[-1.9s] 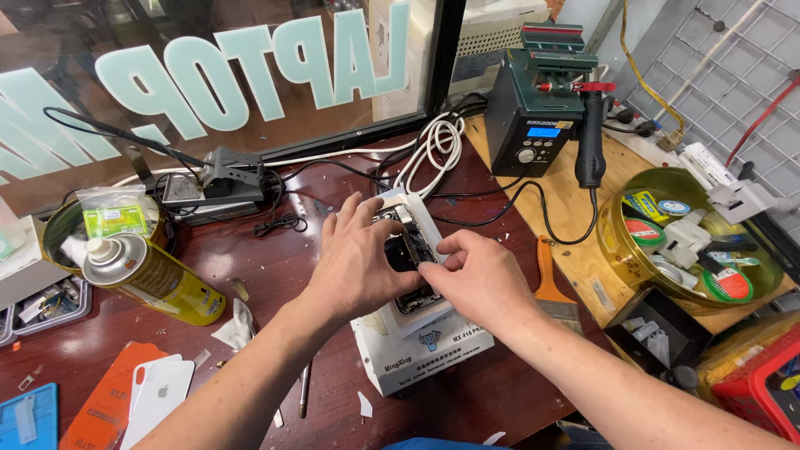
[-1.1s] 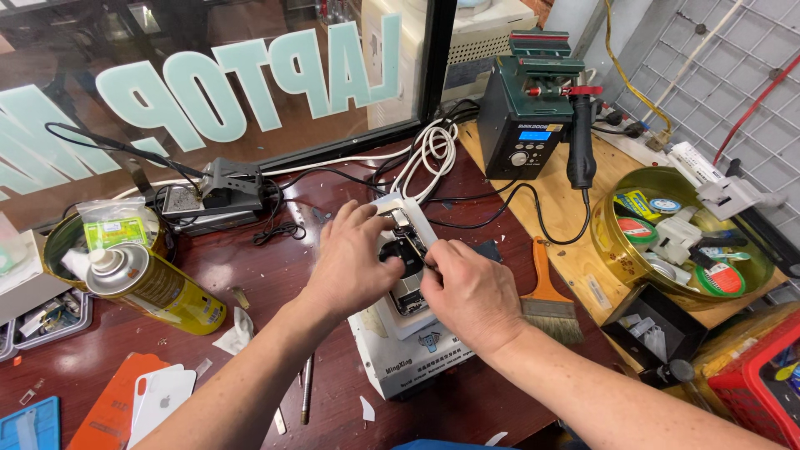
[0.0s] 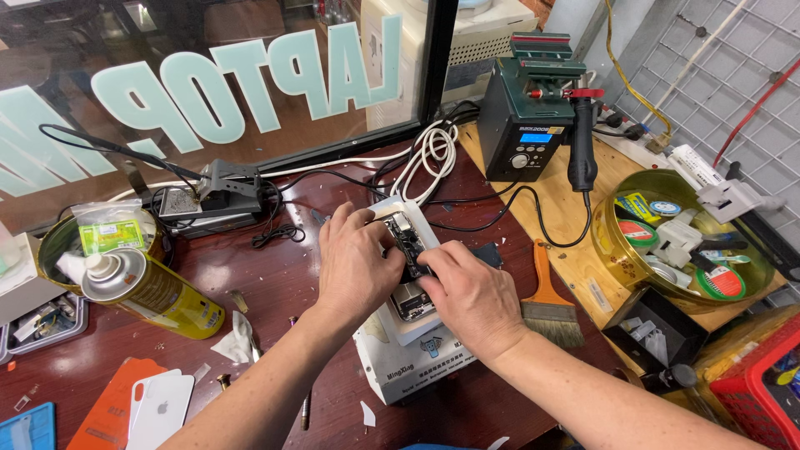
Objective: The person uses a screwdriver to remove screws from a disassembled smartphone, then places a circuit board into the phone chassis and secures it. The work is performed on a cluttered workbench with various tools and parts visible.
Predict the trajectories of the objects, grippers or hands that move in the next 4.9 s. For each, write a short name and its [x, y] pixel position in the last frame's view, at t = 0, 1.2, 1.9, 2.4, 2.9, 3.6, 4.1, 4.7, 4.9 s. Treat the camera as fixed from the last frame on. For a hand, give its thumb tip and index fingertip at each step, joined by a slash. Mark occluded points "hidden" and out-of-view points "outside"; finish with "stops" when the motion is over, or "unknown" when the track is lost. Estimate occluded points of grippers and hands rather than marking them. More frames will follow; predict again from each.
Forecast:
left hand: [391, 251]/[388, 246] [390, 249]/[386, 231] [395, 248]/[390, 230] [379, 241]/[388, 228] [397, 259]/[387, 228] [413, 275]/[386, 229] [411, 275]/[387, 227] stops
right hand: [420, 283]/[423, 265] [421, 276]/[435, 250] [419, 277]/[436, 254] [420, 276]/[436, 253] [422, 278]/[436, 251] [431, 272]/[433, 249] [425, 264]/[432, 243] [420, 244]/[425, 231] [418, 246]/[422, 232]

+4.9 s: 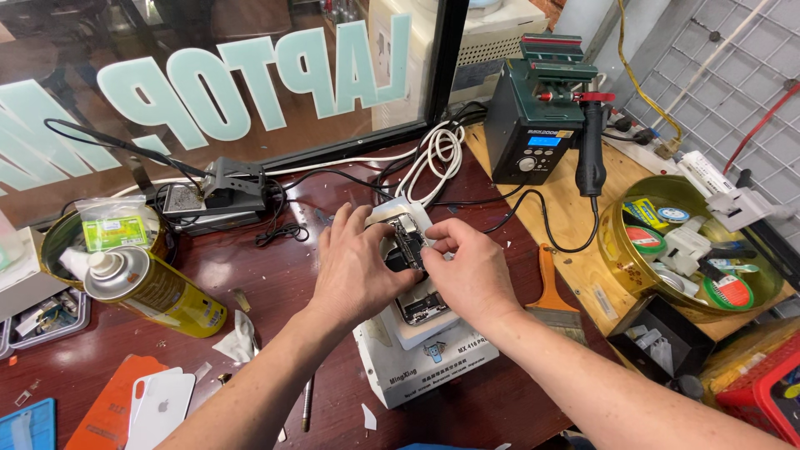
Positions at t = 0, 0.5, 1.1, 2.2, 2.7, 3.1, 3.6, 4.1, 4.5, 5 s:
left hand: [412, 278]/[388, 232] [416, 277]/[391, 229] [416, 274]/[391, 228] [396, 267]/[404, 239] [382, 275]/[373, 244] [385, 280]/[376, 246] [388, 279]/[379, 236] [390, 279]/[391, 236] [390, 277]/[392, 230] [393, 275]/[391, 227]
right hand: [425, 252]/[429, 237] [425, 253]/[426, 241] [426, 256]/[427, 245] [421, 271]/[430, 234] [417, 272]/[433, 230] [415, 268]/[432, 237] [416, 268]/[432, 242] [424, 272]/[428, 247] [427, 264]/[433, 244] [423, 265]/[432, 235]

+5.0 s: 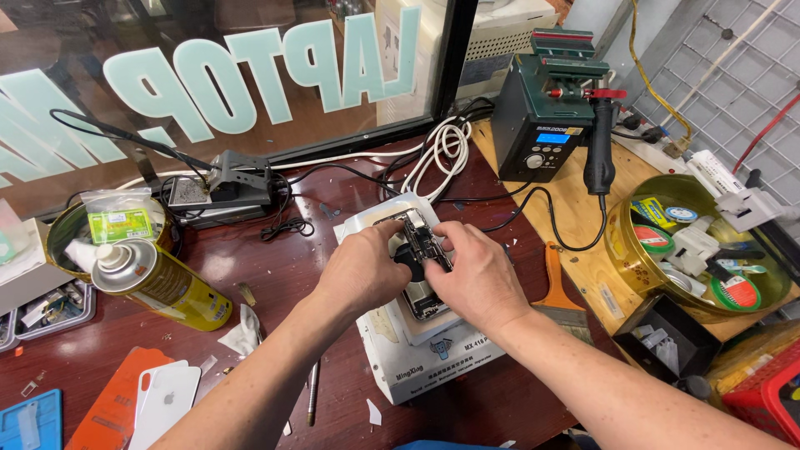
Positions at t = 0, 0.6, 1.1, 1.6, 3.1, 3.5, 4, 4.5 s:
left hand: [399, 270]/[398, 222] [399, 271]/[400, 224] [400, 273]/[401, 231] [400, 273]/[400, 226] [426, 262]/[407, 247] stops
right hand: [430, 260]/[439, 231] [426, 263]/[437, 234] [428, 263]/[437, 240] [435, 259]/[437, 237] [446, 261]/[442, 251] stops

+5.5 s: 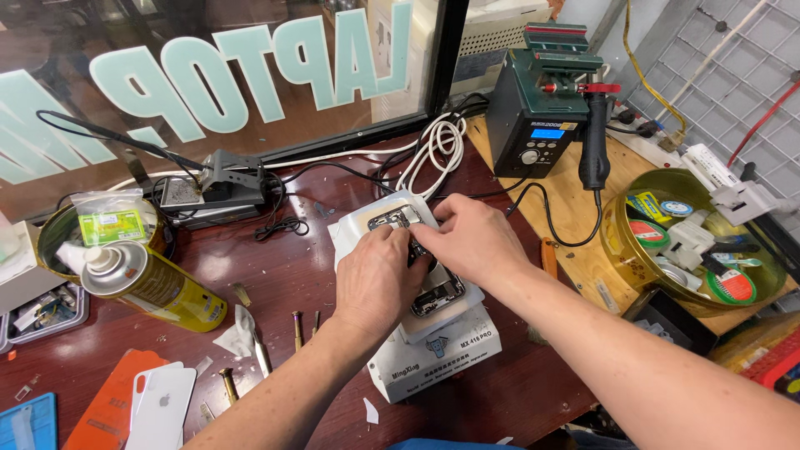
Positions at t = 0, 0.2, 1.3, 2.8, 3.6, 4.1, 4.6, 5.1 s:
open smartphone chassis: [414, 260] [414, 260] [414, 260] [414, 260] [414, 260] [420, 263] [411, 250] [399, 252]
small phone circuit board: [416, 235] [417, 233] [419, 232] [419, 236] [425, 235] [426, 236] [417, 214] [415, 207]
left hand: [426, 260]/[406, 252] [424, 261]/[407, 253] [384, 272]/[373, 252] [392, 252]/[389, 226] [414, 243]/[406, 230] [384, 259]/[386, 255] [395, 223]/[388, 214] [398, 213]/[402, 200]
right hand: [421, 234]/[439, 220] [419, 225]/[434, 215] [423, 253]/[424, 226] [420, 258]/[432, 214] [424, 259]/[434, 221] [432, 233]/[431, 229] [433, 222]/[429, 211] [437, 222]/[427, 195]

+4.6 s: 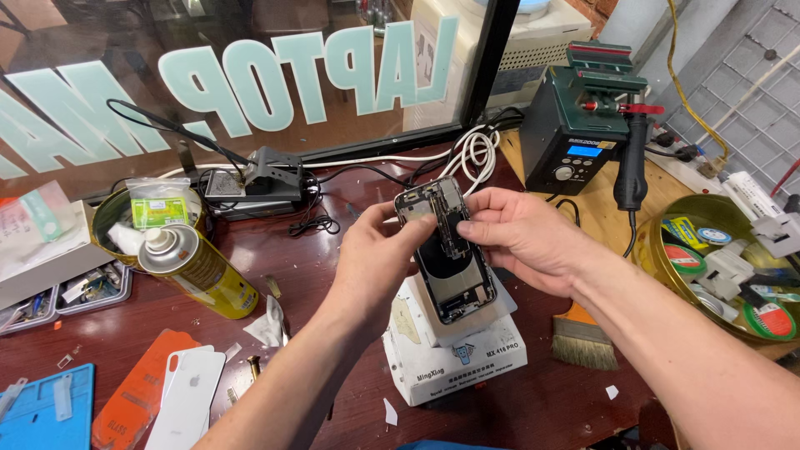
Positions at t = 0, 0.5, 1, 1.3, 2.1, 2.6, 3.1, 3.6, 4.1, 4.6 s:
open smartphone chassis: [445, 250] [441, 245] [445, 247] [440, 234] [440, 267] [437, 299] [396, 310] [362, 308] [362, 309] [360, 314]
small phone circuit board: [449, 217] [452, 209] [456, 206] [444, 197] [440, 228] [427, 256] [391, 265] [365, 261] stops
left hand: [428, 224]/[420, 215] [438, 213]/[441, 201] [436, 204]/[438, 198] [415, 183]/[420, 180] [413, 223]/[425, 220] [394, 253]/[404, 245] [360, 254]/[380, 249] [341, 253]/[361, 251] [347, 252]/[352, 249] [348, 257]/[350, 254]
right hand: [464, 226]/[459, 216] [473, 224]/[463, 198] [474, 214]/[469, 171] [454, 244]/[459, 183] [450, 266]/[459, 226] [453, 297]/[452, 248] [416, 306]/[416, 284] [386, 296]/[387, 278] [385, 305]/[390, 279] [382, 306]/[388, 269]

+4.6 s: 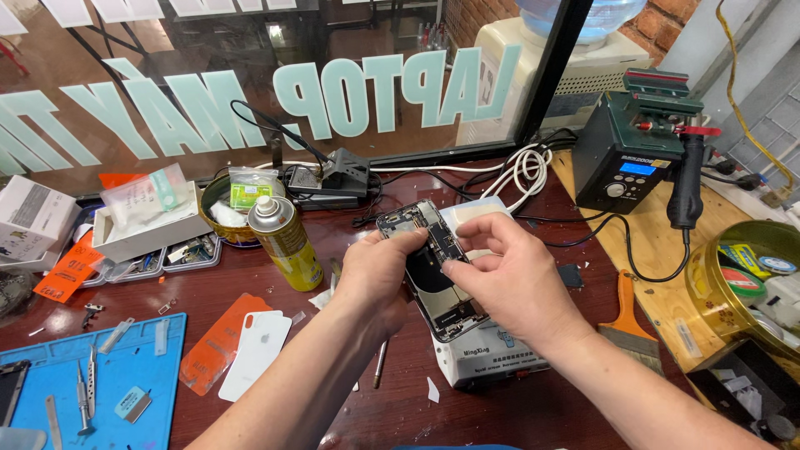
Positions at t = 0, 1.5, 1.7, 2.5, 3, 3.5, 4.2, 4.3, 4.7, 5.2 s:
open smartphone chassis: [434, 270] [450, 286] [438, 290] [435, 293] [436, 296] [437, 296] [435, 299] [437, 301] [431, 299] [436, 306]
small phone circuit board: [440, 235] [465, 257] [458, 264] [465, 277] [464, 282] [467, 280] [462, 285] [465, 286] [459, 285] [468, 293]
left hand: [423, 228]/[424, 227] [457, 243]/[462, 244] [461, 252]/[466, 248] [463, 267]/[468, 262] [467, 272]/[473, 267] [468, 268]/[473, 264] [467, 275]/[473, 270] [468, 275]/[474, 271] [462, 274]/[468, 268] [470, 282]/[474, 274]
right hand: [452, 265]/[458, 238] [475, 224]/[469, 212] [474, 232]/[467, 230] [476, 252]/[479, 244] [484, 256]/[481, 250] [479, 252]/[479, 248] [481, 261]/[484, 255] [479, 264]/[484, 257] [477, 259]/[475, 254] [490, 272]/[482, 259]

